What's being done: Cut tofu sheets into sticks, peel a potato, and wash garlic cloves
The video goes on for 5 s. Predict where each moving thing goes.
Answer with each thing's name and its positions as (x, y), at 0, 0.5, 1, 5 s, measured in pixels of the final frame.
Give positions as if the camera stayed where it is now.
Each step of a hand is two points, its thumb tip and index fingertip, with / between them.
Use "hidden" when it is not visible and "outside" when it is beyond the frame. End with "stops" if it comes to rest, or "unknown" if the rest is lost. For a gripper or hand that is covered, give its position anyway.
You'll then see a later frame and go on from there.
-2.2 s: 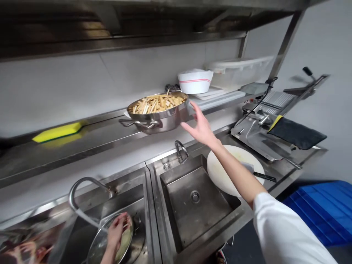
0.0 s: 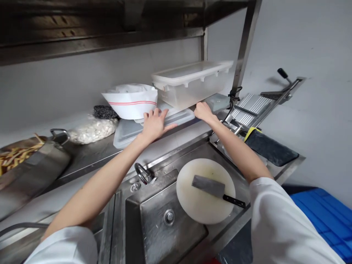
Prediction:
peeled potato: hidden (182, 139) (176, 145) outside
left hand: (176, 123)/(167, 110) (186, 116)/(191, 97) (190, 118)/(186, 99) outside
right hand: (196, 108)/(195, 107) (190, 107)/(194, 101) (196, 110)/(198, 107) outside

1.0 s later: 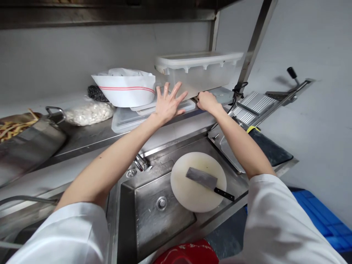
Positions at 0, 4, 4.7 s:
peeled potato: (173, 135) outside outside
left hand: (190, 110)/(188, 89) outside/(40, 259) outside
right hand: (197, 102)/(199, 99) outside outside

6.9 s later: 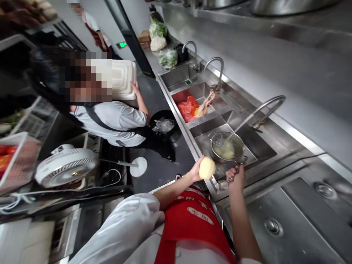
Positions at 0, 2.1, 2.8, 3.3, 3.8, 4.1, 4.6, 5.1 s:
peeled potato: (207, 168) (134, 104) stops
metal peeler: (233, 175) (137, 95) (146, 97) (146, 99) (147, 97) (140, 97) (142, 92) (145, 91)
left hand: (202, 156)/(213, 163) (135, 101)/(137, 103) (136, 103)/(137, 100) (135, 100)/(137, 100) (133, 99)/(137, 102) stops
right hand: (239, 162)/(236, 168) (135, 88)/(136, 91) (146, 93)/(145, 94) (146, 94)/(145, 95) (146, 92)/(146, 93) (139, 88)/(141, 92) (141, 88)/(142, 91) (143, 87)/(144, 90)

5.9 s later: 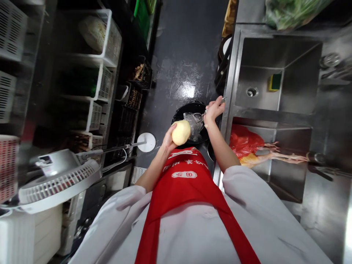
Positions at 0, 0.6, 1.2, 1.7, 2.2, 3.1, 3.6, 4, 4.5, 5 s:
peeled potato: (181, 132) (182, 126) (184, 132) (185, 136) (186, 137) (184, 138) (188, 139) (191, 140) (194, 131) hidden
metal peeler: (208, 111) (204, 116) (205, 112) (209, 110) (200, 120) (212, 123) (210, 128) (220, 125) (232, 125) (258, 208)
left hand: (177, 123)/(183, 122) (178, 118)/(183, 116) (182, 124)/(186, 123) (186, 134)/(186, 126) (186, 142)/(187, 130) (181, 130)/(189, 131) unknown
right hand: (221, 97)/(214, 104) (218, 97)/(210, 105) (211, 92)/(209, 102) (212, 95)/(212, 104) (205, 101)/(208, 108) (221, 111)/(218, 118) (223, 113)/(218, 122) (234, 110)/(228, 117) (256, 111)/(247, 114) (269, 221)/(258, 222)

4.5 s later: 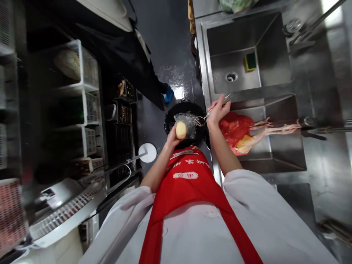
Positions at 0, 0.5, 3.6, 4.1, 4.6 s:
peeled potato: (181, 130) hidden hidden hidden (259, 217)
metal peeler: (209, 114) (256, 185) outside outside outside
left hand: (175, 125)/(180, 128) (197, 160)/(196, 159) unknown
right hand: (225, 94)/(219, 100) (269, 195)/(261, 199) outside outside outside

